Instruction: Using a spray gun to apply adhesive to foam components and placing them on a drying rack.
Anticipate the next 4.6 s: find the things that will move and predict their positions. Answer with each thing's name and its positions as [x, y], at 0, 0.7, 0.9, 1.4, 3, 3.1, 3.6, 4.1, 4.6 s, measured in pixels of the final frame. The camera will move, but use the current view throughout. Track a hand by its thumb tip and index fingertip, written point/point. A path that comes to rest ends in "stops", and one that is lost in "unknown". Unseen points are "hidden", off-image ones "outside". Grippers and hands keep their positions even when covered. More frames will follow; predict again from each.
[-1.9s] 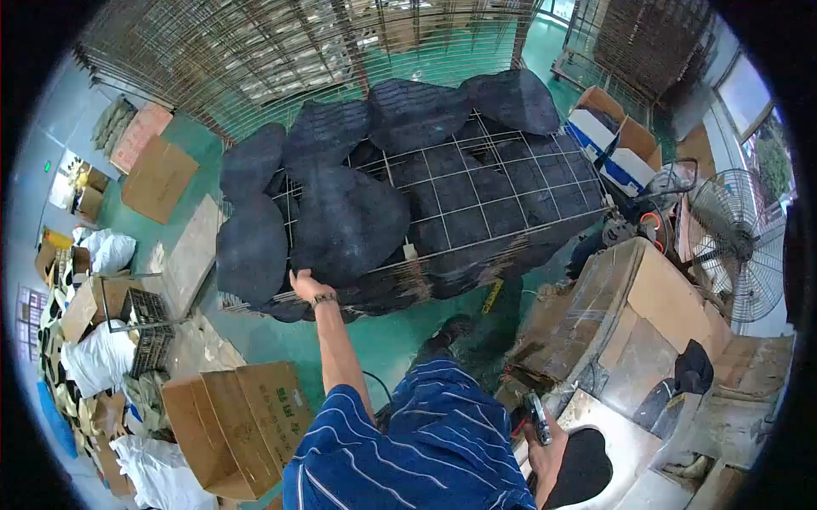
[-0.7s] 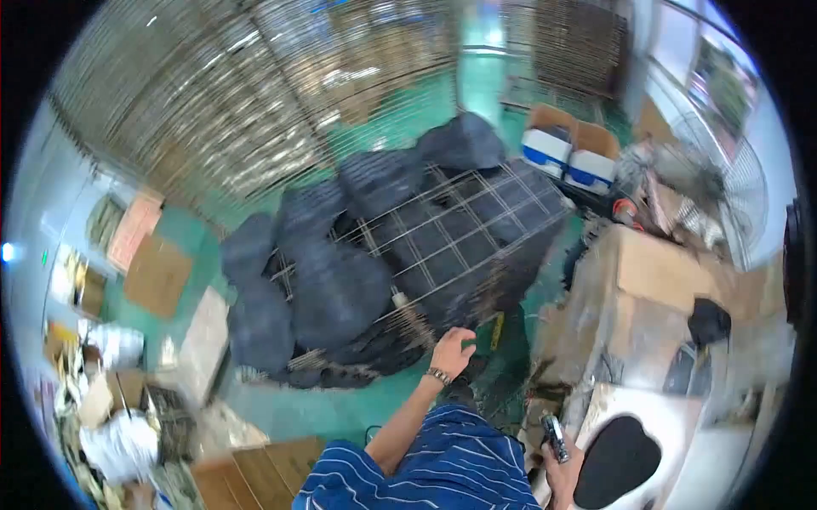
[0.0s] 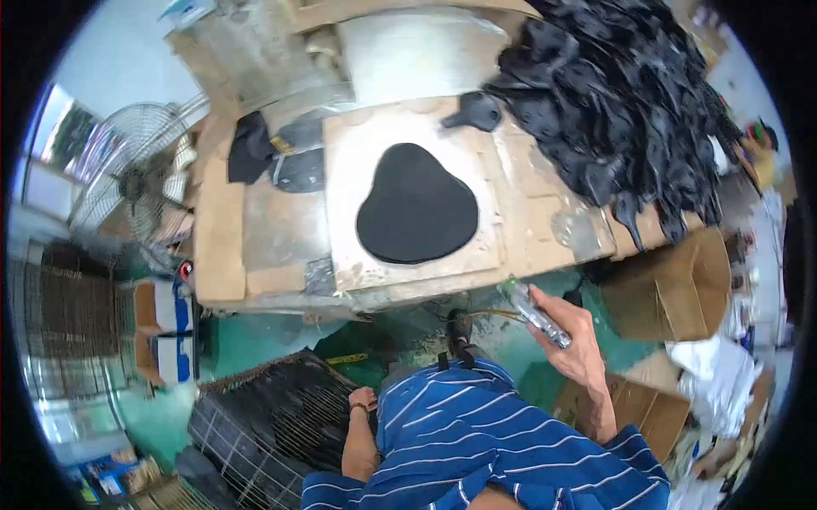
metal spray gun with green nozzle: [537, 316] [530, 329] [550, 309] [509, 309] [557, 347] [568, 337] [571, 318] [580, 312] [496, 280]
black saddle-shaped foam sheet: [416, 209] [416, 209] [416, 209] [416, 209] [416, 209] [424, 206] [424, 207] [407, 185] [195, 394]
left hand: [379, 386]/[384, 387] [366, 373]/[369, 367] [372, 379]/[377, 376] [367, 359]/[370, 354] [378, 251]/[370, 245] [378, 249]/[372, 241] [379, 242]/[372, 239] [371, 204]/[370, 205] [207, 377]/[184, 351]
right hand: [534, 330]/[534, 288] [538, 342]/[530, 298] [548, 324]/[550, 282] [521, 328]/[502, 282] [551, 360]/[554, 316] [559, 354]/[565, 311] [563, 333]/[568, 288] [571, 326]/[580, 284] [476, 315]/[473, 306]

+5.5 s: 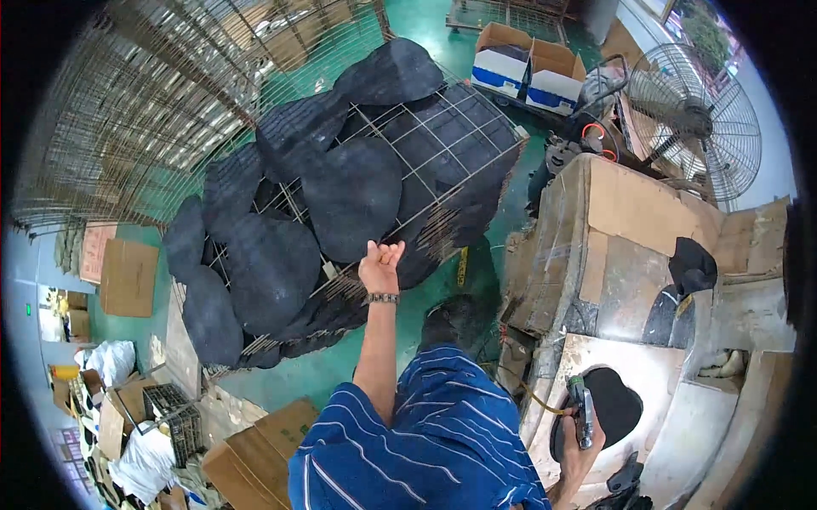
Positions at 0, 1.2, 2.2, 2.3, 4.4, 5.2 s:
metal spray gun with green nozzle: [581, 411] outside [548, 508] outside outside [563, 427]
black saddle-shaped foam sheet: [606, 411] [606, 411] [606, 411] [606, 411] [642, 416] [607, 161]
left hand: [371, 245]/[380, 245] [497, 310]/[497, 310] [493, 312]/[496, 313] [494, 313]/[496, 314] [641, 396]/[639, 393] [587, 128]/[579, 130]
right hand: [569, 419]/[586, 396] outside [535, 506]/[566, 508] outside [509, 507]/[525, 505] [552, 430]/[566, 416]

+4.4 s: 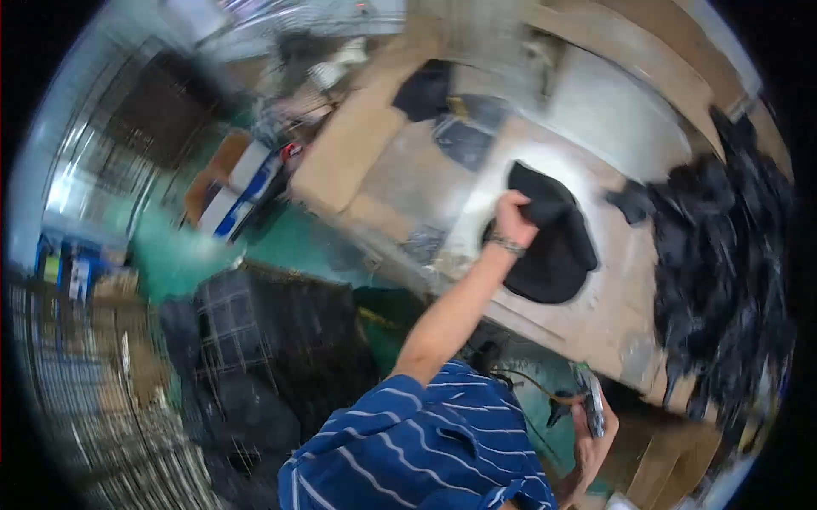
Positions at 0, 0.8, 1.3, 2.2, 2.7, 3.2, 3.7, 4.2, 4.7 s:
metal spray gun with green nozzle: [591, 399] [490, 340] [441, 340] [361, 325] [356, 331] hidden hidden hidden [498, 358]
black saddle-shaped foam sheet: [543, 204] [231, 234] [211, 327] [220, 328] stops
wire grid rack shelf: hidden [128, 467] [128, 467] [128, 467] [96, 474] [159, 478] [200, 496] [256, 465] [221, 377]
left hand: [518, 202]/[512, 207] [213, 236]/[215, 243] [212, 364]/[209, 359] unknown
right hand: [575, 406]/[588, 381] [487, 354]/[481, 330] [443, 352]/[438, 326] [369, 339]/[359, 308] [364, 349]/[358, 320] [418, 345]/[409, 314] [466, 347]/[457, 316] [454, 337]/[447, 313] [501, 372]/[506, 338]

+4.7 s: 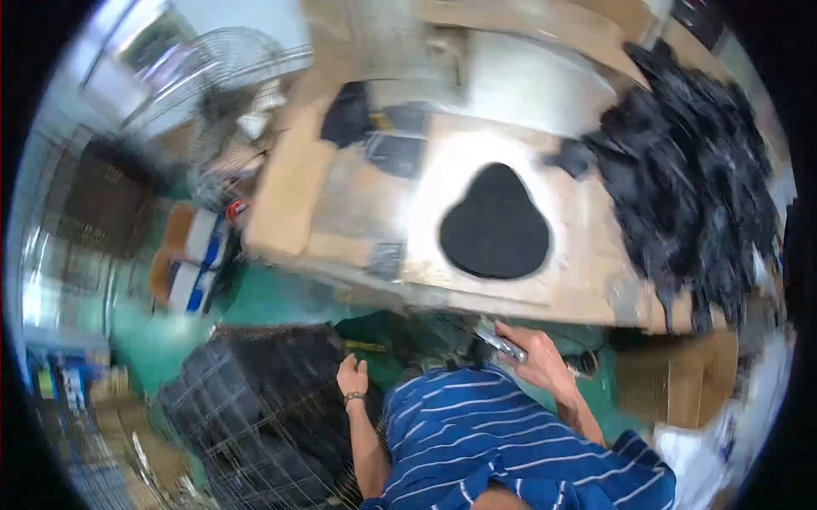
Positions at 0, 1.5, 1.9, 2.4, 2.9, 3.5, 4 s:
metal spray gun with green nozzle: [502, 343] [578, 339] [605, 317] [600, 352] [605, 360] [616, 370] [603, 347]
black saddle-shaped foam sheet: [494, 227] [494, 227] [494, 227] [494, 227] [494, 227] [534, 224] [562, 199]
left hand: [366, 363]/[356, 356] [391, 360]/[394, 360] [396, 349]/[398, 347] [397, 351]/[401, 351] [430, 288]/[428, 281] [455, 248]/[452, 239] [488, 189]/[491, 183]
right hand: [509, 355]/[505, 322] [576, 354]/[583, 314] [602, 335]/[612, 295] [601, 363]/[609, 321] [594, 379]/[605, 343] [606, 383]/[623, 345] [597, 360]/[606, 328]

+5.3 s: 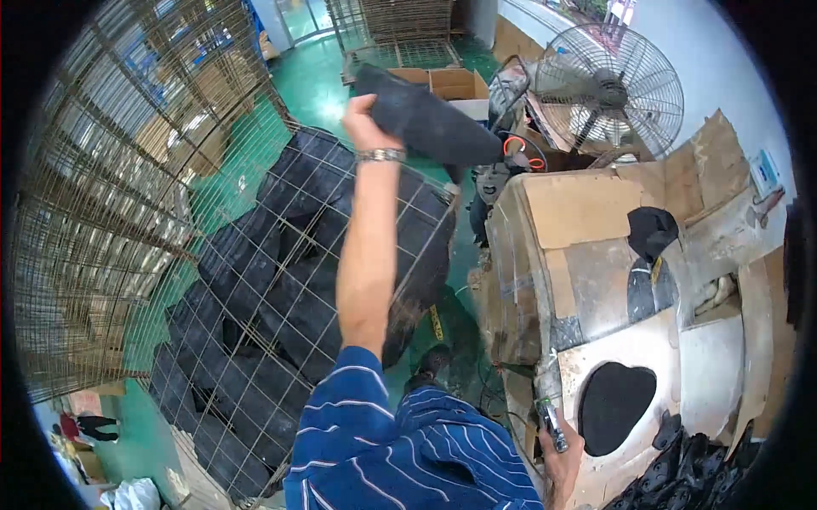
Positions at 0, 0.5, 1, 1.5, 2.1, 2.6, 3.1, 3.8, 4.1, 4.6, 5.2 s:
metal spray gun with green nozzle: [551, 423] [528, 403] [516, 395] [507, 387] [540, 431] [576, 500] [575, 503] [605, 485] [605, 492] [600, 502] outside
black saddle-shaped foam sheet: [426, 121] [315, 164] [329, 110] [289, 144] [305, 170] stops
left hand: [369, 97]/[380, 86] [266, 189]/[272, 186] [299, 78]/[299, 71] [241, 155]/[242, 151] [429, 199]/[423, 177] [464, 334]/[462, 335] [450, 351]/[452, 350] [458, 353]/[459, 350] [454, 356]/[454, 355] [469, 357]/[471, 354] [490, 358]/[493, 356]
right hand: [546, 436]/[558, 415] [520, 414]/[531, 396] [511, 407]/[523, 384] [502, 400]/[512, 377] [529, 438]/[551, 422] [562, 504]/[590, 496] outside/[593, 496] [594, 490]/[620, 478] [592, 501]/[619, 487] outside/[618, 494] outside/[593, 508]

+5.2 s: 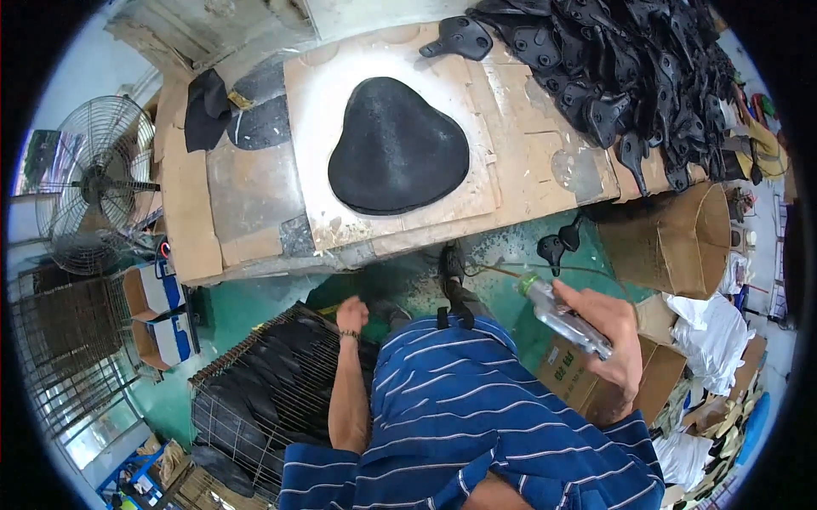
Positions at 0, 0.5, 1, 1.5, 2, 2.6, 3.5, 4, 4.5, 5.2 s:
metal spray gun with green nozzle: [566, 319] [578, 325] [600, 286] [517, 286] [353, 353] [324, 369] [543, 296] [546, 300] [548, 313] [560, 256]
black saddle-shaped foam sheet: [397, 149] [407, 148] [404, 135] [104, 281] outside outside hidden hidden hidden hidden
left hand: [362, 301]/[362, 294] [358, 196]/[351, 190] [367, 154]/[370, 156] [131, 284]/[116, 268] outside outside [252, 332]/[244, 327] [355, 345]/[352, 352] [348, 334]/[349, 338] [379, 194]/[377, 167]
right hand: [575, 333]/[568, 282] [576, 333]/[579, 285] [589, 295]/[589, 263] [507, 301]/[503, 268] [351, 368]/[342, 337] [336, 385]/[320, 363] [535, 314]/[541, 269] [548, 315]/[546, 271] [546, 327]/[539, 282] [561, 275]/[559, 222]

